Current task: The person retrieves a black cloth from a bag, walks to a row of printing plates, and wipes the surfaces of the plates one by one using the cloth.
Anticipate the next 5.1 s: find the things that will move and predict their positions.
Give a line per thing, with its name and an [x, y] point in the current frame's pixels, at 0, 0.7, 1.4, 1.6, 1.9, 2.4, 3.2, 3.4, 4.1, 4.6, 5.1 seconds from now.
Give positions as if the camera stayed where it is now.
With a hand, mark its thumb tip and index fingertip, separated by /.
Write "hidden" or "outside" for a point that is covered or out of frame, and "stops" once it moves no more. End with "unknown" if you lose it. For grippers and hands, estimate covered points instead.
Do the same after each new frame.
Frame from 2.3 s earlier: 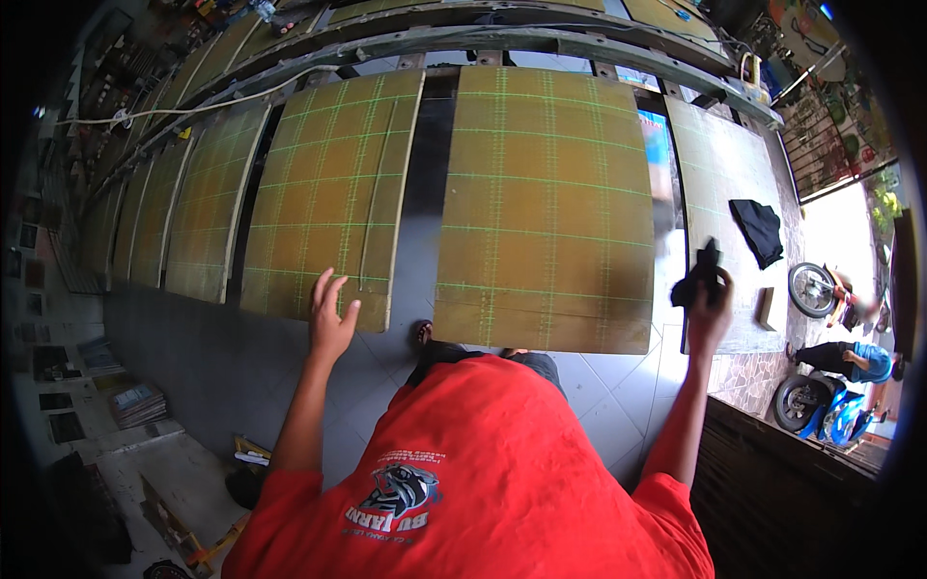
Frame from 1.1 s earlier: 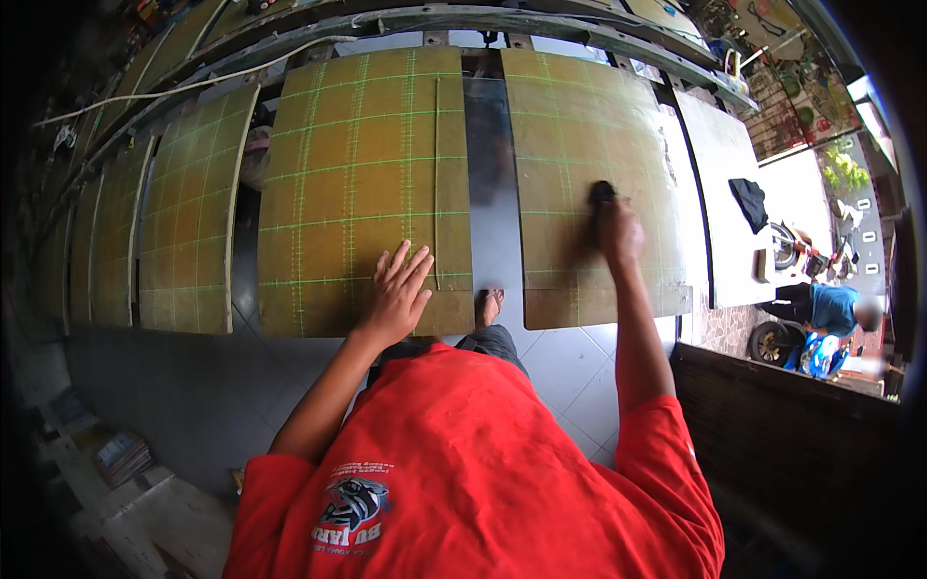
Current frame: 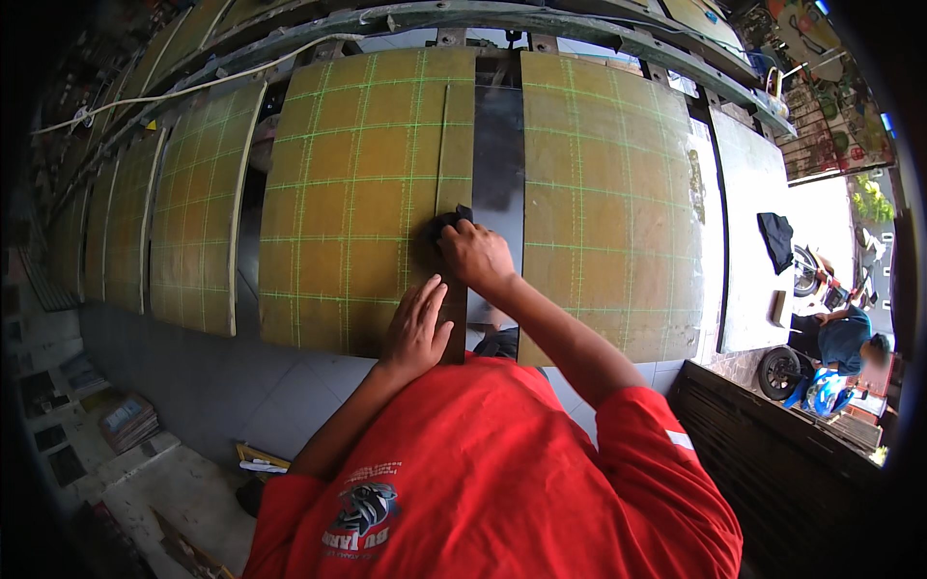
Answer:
black cloth: [450, 223] [508, 159] [530, 127] [458, 243] [478, 192] [461, 219] [528, 103] [479, 104] [532, 114] [563, 138] [541, 159]
left hand: [450, 324]/[444, 285] [470, 330]/[459, 292] [474, 332]/[458, 294] [474, 331]/[457, 294] [473, 334]/[459, 295] [474, 340]/[458, 299] [480, 341]/[460, 299] unknown
right hand: [467, 228]/[472, 222] [513, 182]/[514, 173] [530, 153]/[532, 139] [488, 230]/[484, 214] [493, 206]/[497, 196] [480, 203]/[477, 191] [510, 111]/[512, 107] [488, 120]/[487, 111] [533, 130]/[531, 119] [558, 155]/[559, 148] [530, 171]/[532, 172]

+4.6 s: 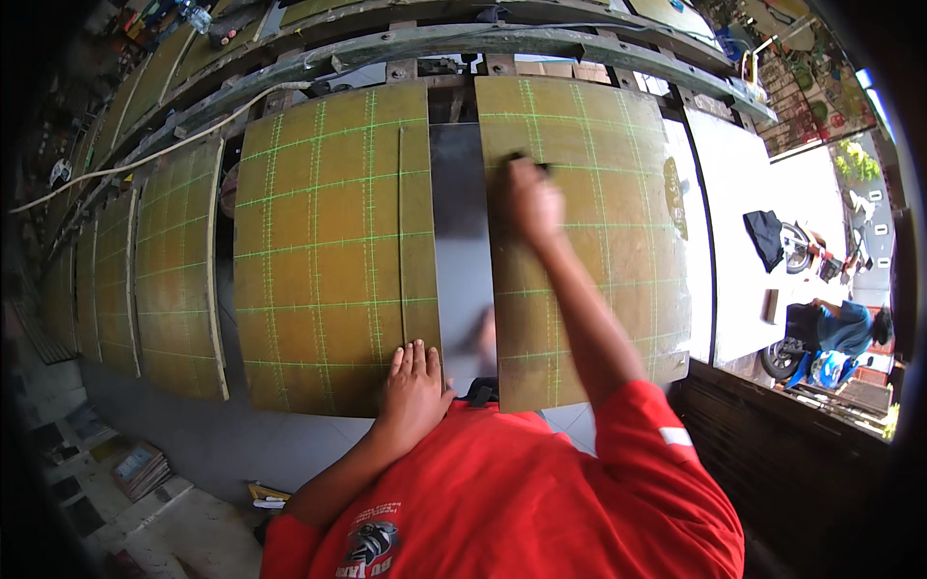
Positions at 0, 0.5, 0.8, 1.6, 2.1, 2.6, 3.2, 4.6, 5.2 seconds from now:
black cloth: [524, 165] [503, 193] [592, 189] [501, 225] [529, 271] [601, 299] [579, 311] [687, 363] [698, 359]
left hand: [454, 390]/[430, 349] [449, 387]/[431, 345] [453, 384]/[434, 342] [440, 381]/[419, 345] [433, 379]/[417, 345] [425, 379]/[411, 345] [430, 378]/[417, 345] [456, 382]/[459, 335] [448, 368]/[464, 336]
right hand: [521, 185]/[521, 177] [493, 207]/[496, 207] [572, 194]/[576, 195] [509, 243]/[507, 233] [534, 287]/[533, 274] [610, 311]/[609, 304] [595, 322]/[594, 311] [702, 338]/[692, 340] [715, 330]/[703, 334]

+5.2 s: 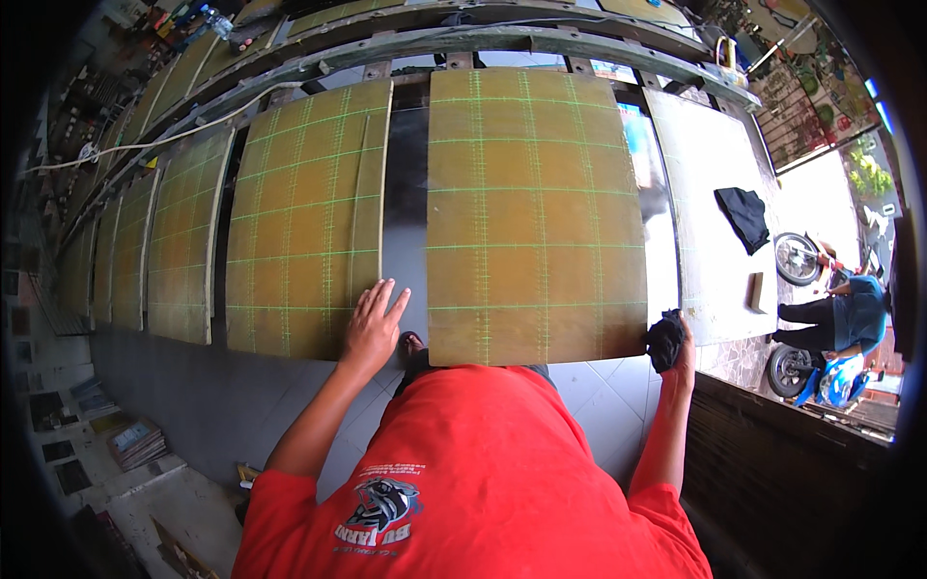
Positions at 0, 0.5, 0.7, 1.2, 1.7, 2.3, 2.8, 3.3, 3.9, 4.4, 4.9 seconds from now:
black cloth: [663, 342] [656, 341] [643, 342] [644, 344] [652, 345] [749, 448] [415, 230] [408, 222] [409, 175] [385, 137] [579, 139]
clear plastic sheet: [517, 224] [490, 221] [482, 220] [478, 219] [478, 219] [457, 210] stops
left hand: [391, 321]/[405, 290] [366, 323]/[380, 291] [361, 325]/[372, 295] [367, 326]/[376, 297] [389, 340]/[379, 300] [389, 336]/[382, 300] [393, 305]/[383, 265] [389, 315]/[380, 271] stops
right hand: [682, 310]/[668, 314] [673, 309]/[662, 314] [659, 310]/[650, 316] [654, 319]/[657, 330] [648, 329]/[642, 335] [757, 418]/[761, 410] [416, 248]/[406, 232] [412, 225]/[401, 218] [414, 189]/[400, 176] [398, 159]/[389, 144] [573, 149]/[571, 135]

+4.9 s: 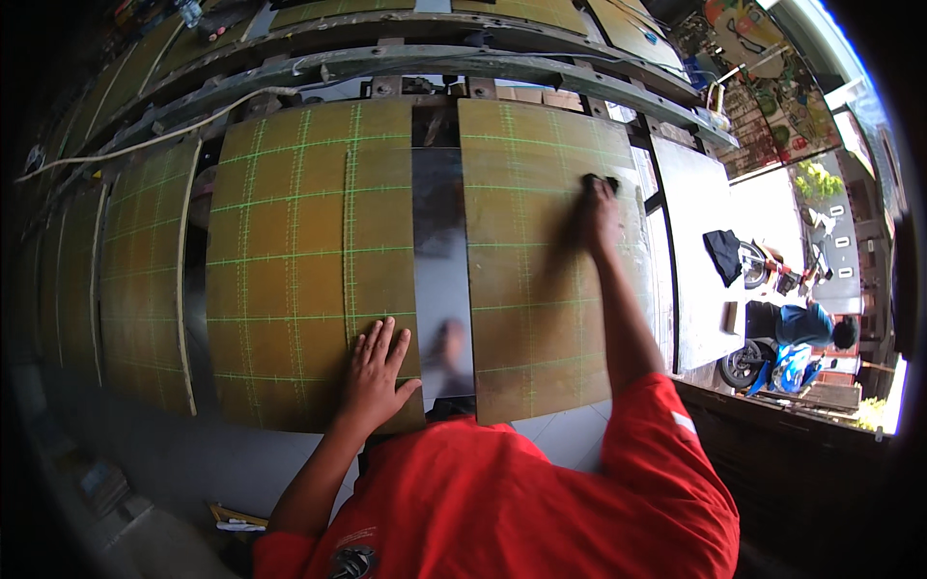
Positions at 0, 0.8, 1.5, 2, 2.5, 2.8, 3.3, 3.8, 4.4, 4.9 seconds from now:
black cloth: [598, 187] [523, 192] [510, 431] [426, 285] [436, 281] [434, 279] [437, 260] [438, 254] [438, 259] [433, 267]
left hand: [418, 381]/[405, 330] [417, 379]/[406, 328] [415, 309]/[413, 271] [424, 283]/[422, 244] stops
right hand: [593, 197]/[590, 181] [536, 202]/[536, 183] [516, 421]/[505, 418] [419, 296]/[414, 282] [449, 271]/[433, 259] [435, 269]/[426, 255] [436, 261]/[425, 245] stops

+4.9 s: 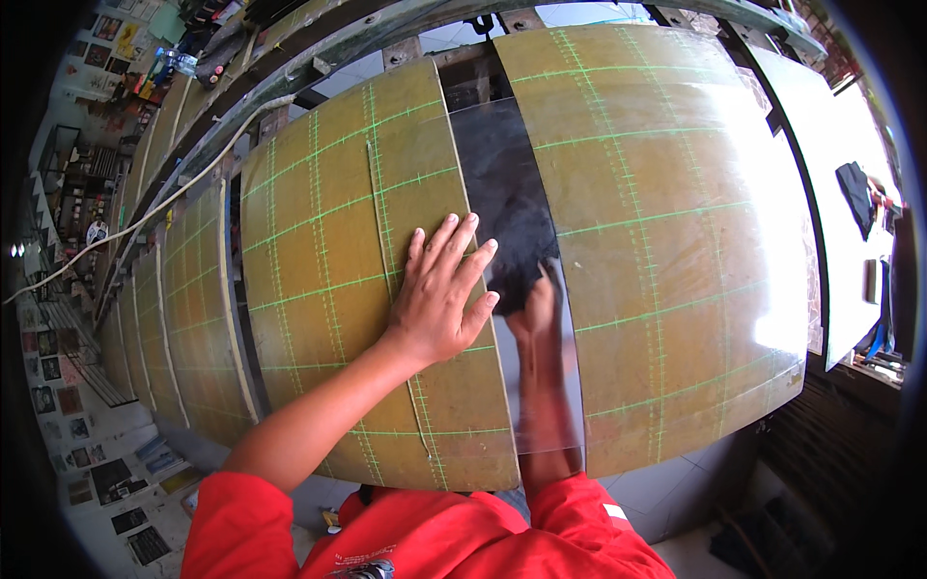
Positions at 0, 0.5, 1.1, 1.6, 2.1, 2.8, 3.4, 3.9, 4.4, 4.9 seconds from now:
black cloth: [520, 266] [512, 293] [528, 277] [530, 292] [564, 432] [506, 260] [654, 124] [744, 366] [559, 376] [498, 305]
right hand: [530, 254]/[509, 240] [520, 282]/[505, 260] [536, 256]/[519, 239] [544, 301]/[528, 272] [575, 414]/[558, 409] [508, 282]/[505, 268] [652, 126]/[659, 118] [753, 357]/[750, 341] [596, 370]/[586, 346] [507, 302]/[510, 242]

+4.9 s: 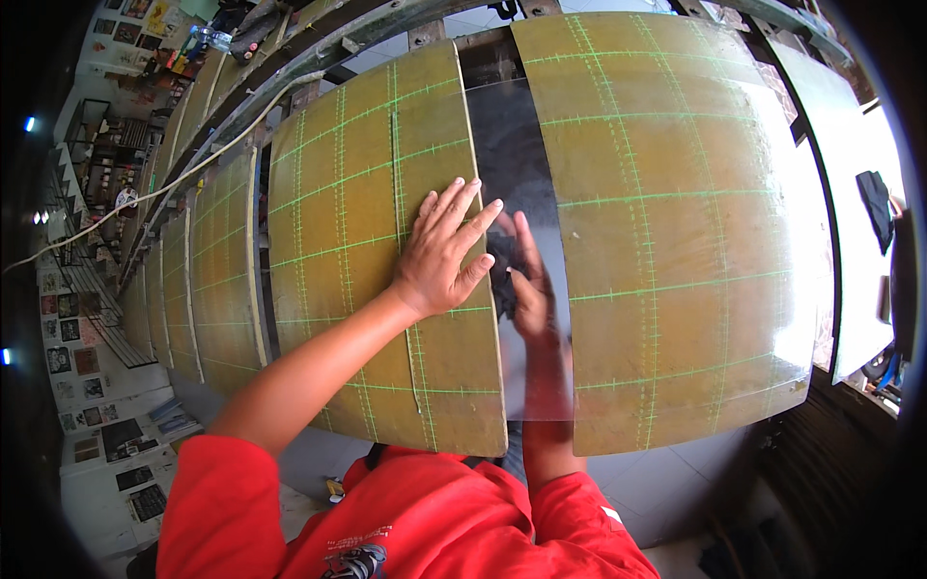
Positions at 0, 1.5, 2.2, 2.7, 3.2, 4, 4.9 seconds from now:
black cloth: [503, 275] [606, 496] [692, 309] stops
rectangular sponge block: [885, 298] [885, 298] [885, 298] [885, 298] [888, 304] [574, 357] [517, 239]
left hand: [495, 259]/[495, 201] [503, 237]/[495, 185] [501, 221]/[487, 175] [465, 236]/[447, 183] [465, 236]/[446, 180] [472, 227]/[469, 182] [462, 240]/[463, 188]
right hand: [509, 271]/[516, 213] [634, 497]/[623, 487] [767, 352]/[787, 333] [885, 301]/[888, 315] [881, 309]/[891, 308] [592, 370]/[581, 369] [523, 273]/[533, 243]

